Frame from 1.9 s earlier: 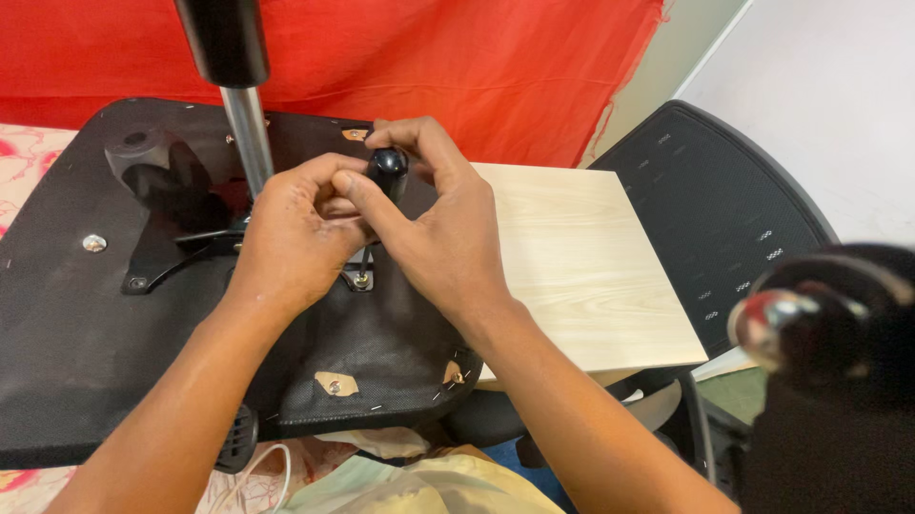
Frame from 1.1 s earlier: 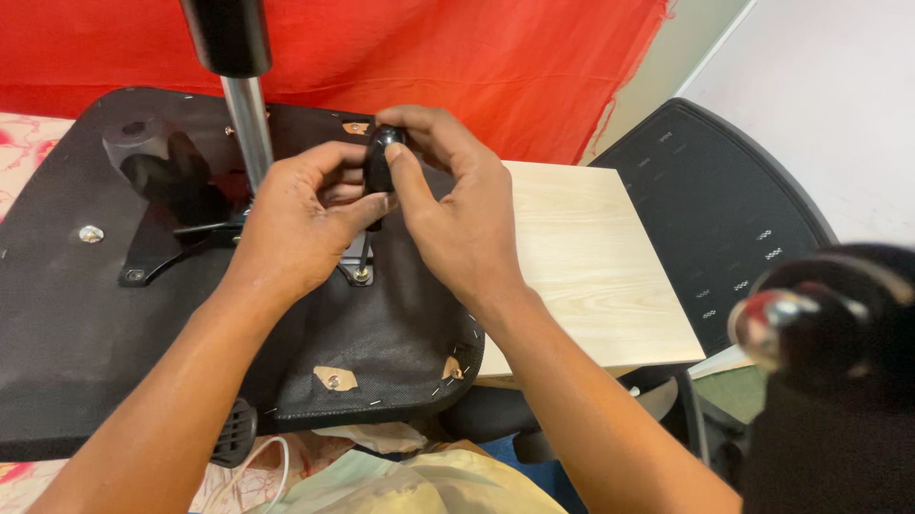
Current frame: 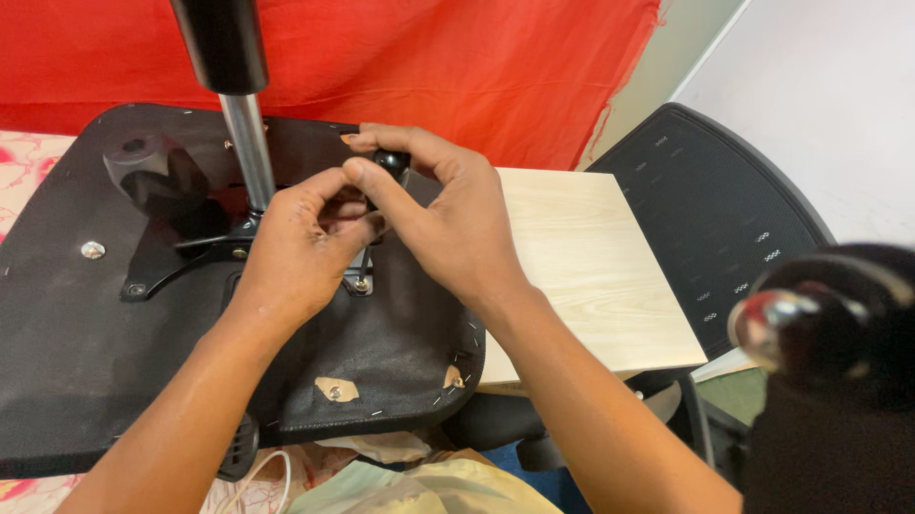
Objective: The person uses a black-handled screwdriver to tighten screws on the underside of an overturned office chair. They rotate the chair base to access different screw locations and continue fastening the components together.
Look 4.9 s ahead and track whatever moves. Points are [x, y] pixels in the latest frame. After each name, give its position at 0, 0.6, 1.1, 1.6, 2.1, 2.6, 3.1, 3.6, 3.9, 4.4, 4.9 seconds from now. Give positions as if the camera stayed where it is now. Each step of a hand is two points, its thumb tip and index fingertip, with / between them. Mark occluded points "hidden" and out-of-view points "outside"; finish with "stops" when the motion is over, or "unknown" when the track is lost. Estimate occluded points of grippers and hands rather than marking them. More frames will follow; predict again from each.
black-handled screwdriver: [380, 200] [369, 199] [392, 201] [376, 194] [367, 192] [364, 193] [372, 197] [374, 206] [370, 195] [354, 193] [371, 195]
left hand: [384, 218]/[390, 194] [386, 207]/[368, 201] [391, 221]/[393, 192] [394, 211]/[391, 184] [383, 210]/[383, 175] [373, 212]/[383, 180] [385, 203]/[379, 181] [386, 214]/[374, 186] [390, 211]/[394, 186] [376, 204]/[375, 186] [380, 210]/[384, 178]
right hand: [357, 175]/[353, 144] [354, 179]/[373, 130] [383, 165]/[383, 158] [372, 160]/[384, 124] [357, 151]/[370, 107] [363, 159]/[358, 130] [352, 165]/[358, 131] [344, 173]/[356, 139] [360, 155]/[363, 121] [354, 163]/[353, 134] [370, 156]/[366, 131]

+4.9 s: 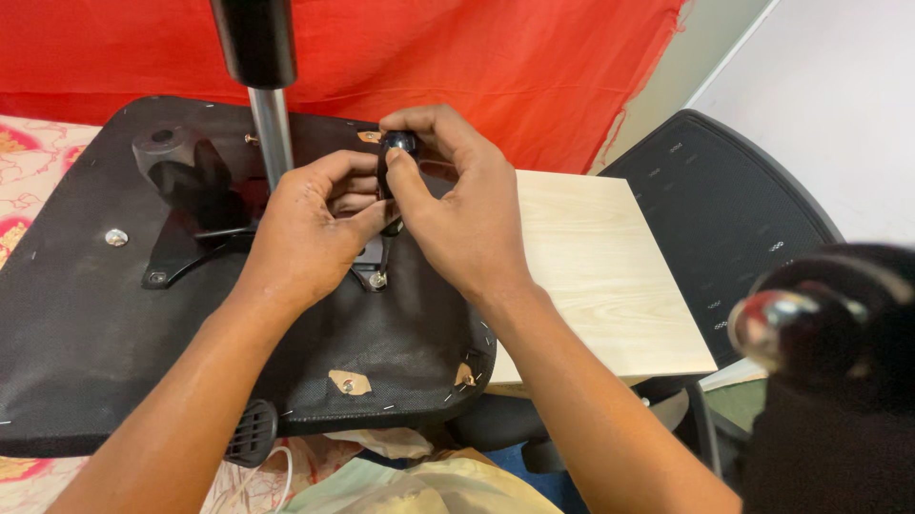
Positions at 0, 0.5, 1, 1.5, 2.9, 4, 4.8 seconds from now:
black-handled screwdriver: [390, 191] [380, 193] [385, 201] [397, 194] [418, 199] [425, 194] [387, 116]
metal screw with washer: [377, 280] [377, 280] [377, 280] [377, 280] [377, 284] [352, 319] [352, 319]
left hand: [397, 207]/[402, 175] [397, 211]/[394, 188] [397, 222]/[399, 193] [401, 223]/[405, 206] [379, 291]/[384, 272] [357, 263]/[350, 246] [396, 141]/[396, 124]
right hand: [393, 152]/[389, 128] [379, 164]/[366, 135] [369, 172]/[364, 133] [386, 154]/[393, 119] [420, 153]/[432, 123] [434, 165]/[442, 123] [384, 100]/[388, 55]

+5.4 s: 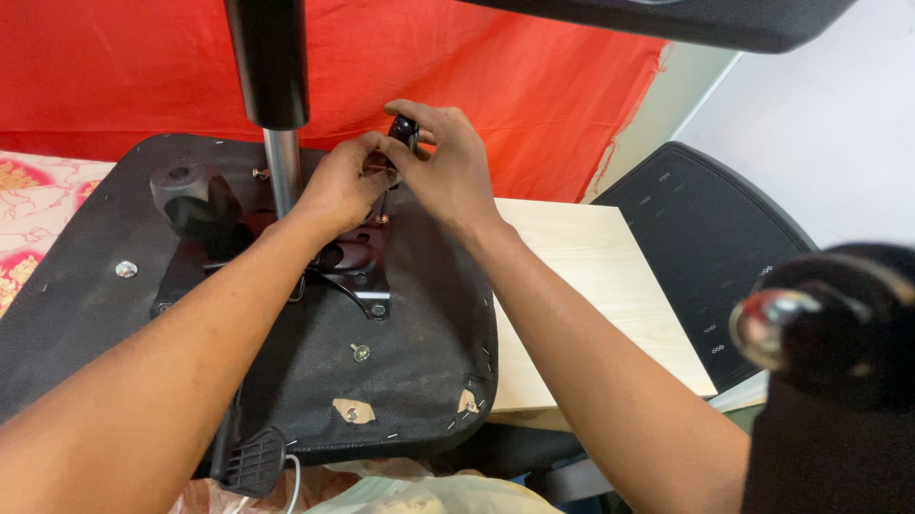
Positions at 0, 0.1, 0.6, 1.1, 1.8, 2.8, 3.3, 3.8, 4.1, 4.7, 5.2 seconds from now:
left hand: [398, 173]/[399, 158] [400, 173]/[398, 153] [391, 171]/[383, 155] [393, 174]/[373, 161] [409, 168]/[402, 135] [403, 165]/[394, 150] [382, 162]/[383, 152] [398, 157]/[386, 140] [393, 164]/[373, 145] [395, 164]/[382, 142] [392, 170]/[377, 148]
right hand: [389, 143]/[394, 104] [389, 140]/[392, 102] [368, 147]/[378, 112] [374, 141]/[390, 109] [394, 127]/[392, 100] [392, 143]/[378, 105] [378, 142]/[370, 112] [383, 122]/[379, 88] [376, 125]/[372, 101] [383, 120]/[381, 96] [361, 134]/[370, 111]

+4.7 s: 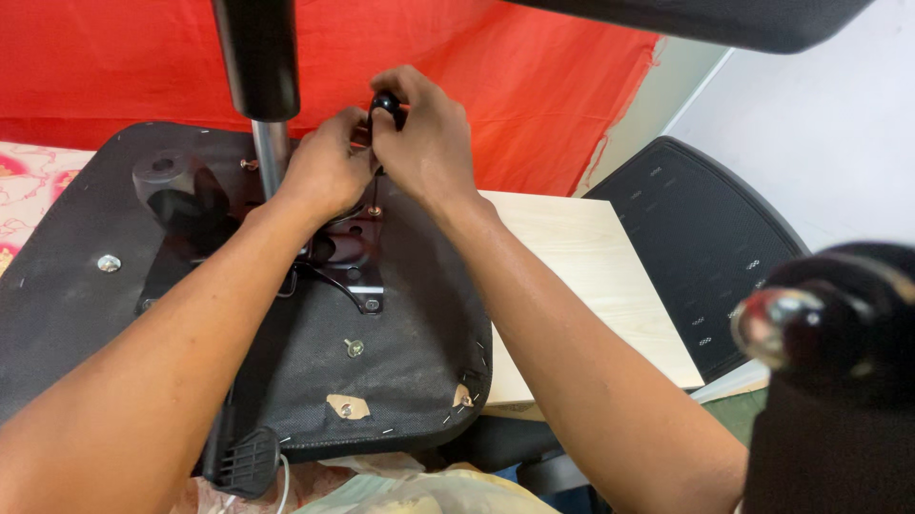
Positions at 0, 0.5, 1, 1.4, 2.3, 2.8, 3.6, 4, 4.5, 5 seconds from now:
right hand: [376, 102]/[374, 76] [353, 116]/[363, 92] [368, 103]/[373, 71] [370, 105]/[368, 71] [377, 103]/[366, 73] [369, 113]/[370, 79] [382, 102]/[379, 61] [368, 111]/[369, 78] [372, 113]/[373, 85] [372, 100]/[368, 72]

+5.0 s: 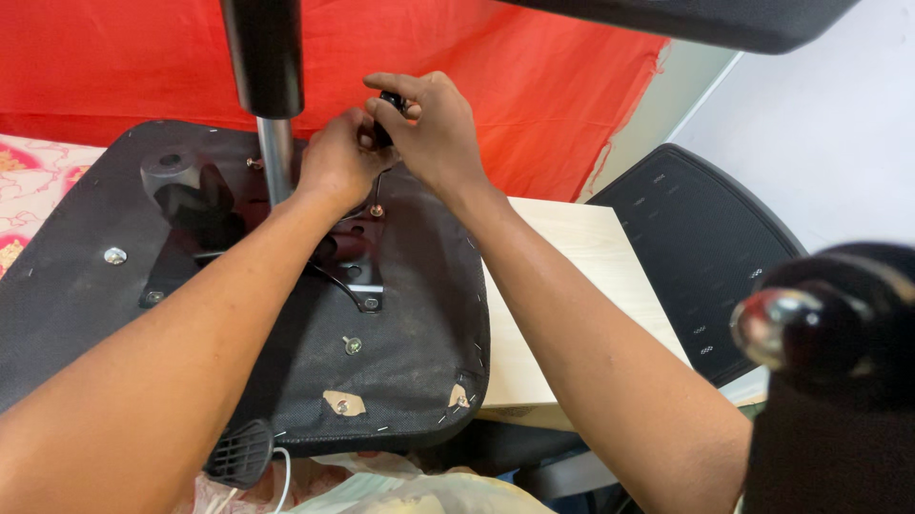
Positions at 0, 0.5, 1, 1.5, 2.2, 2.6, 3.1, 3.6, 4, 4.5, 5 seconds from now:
right hand: [377, 107]/[374, 80] [377, 125]/[382, 98] [376, 127]/[375, 95] [376, 117]/[379, 76] [383, 111]/[377, 75] [375, 112]/[389, 79] [365, 101]/[361, 58] [381, 101]/[384, 75] [380, 113]/[381, 73] [384, 101]/[372, 67] [379, 97]/[367, 60]

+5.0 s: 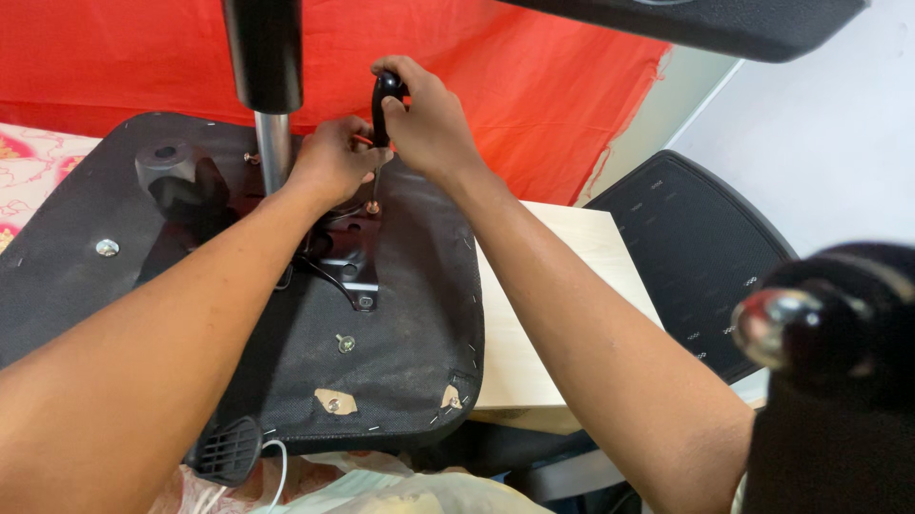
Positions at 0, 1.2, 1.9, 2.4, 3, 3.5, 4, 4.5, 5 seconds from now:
left hand: [389, 158]/[377, 149] [388, 167]/[368, 172] [388, 166]/[379, 164] [384, 184]/[384, 172] [374, 205]/[369, 190] [376, 212]/[370, 206] [374, 208]/[369, 207] [374, 204]/[364, 209] [374, 209]/[361, 208]
right hand: [386, 100]/[374, 63] [364, 105]/[375, 49] [381, 110]/[361, 73] [393, 113]/[377, 77] [400, 107]/[394, 74] [390, 101]/[394, 80] [397, 99]/[398, 77] [402, 96]/[403, 73] [402, 89]/[393, 63]

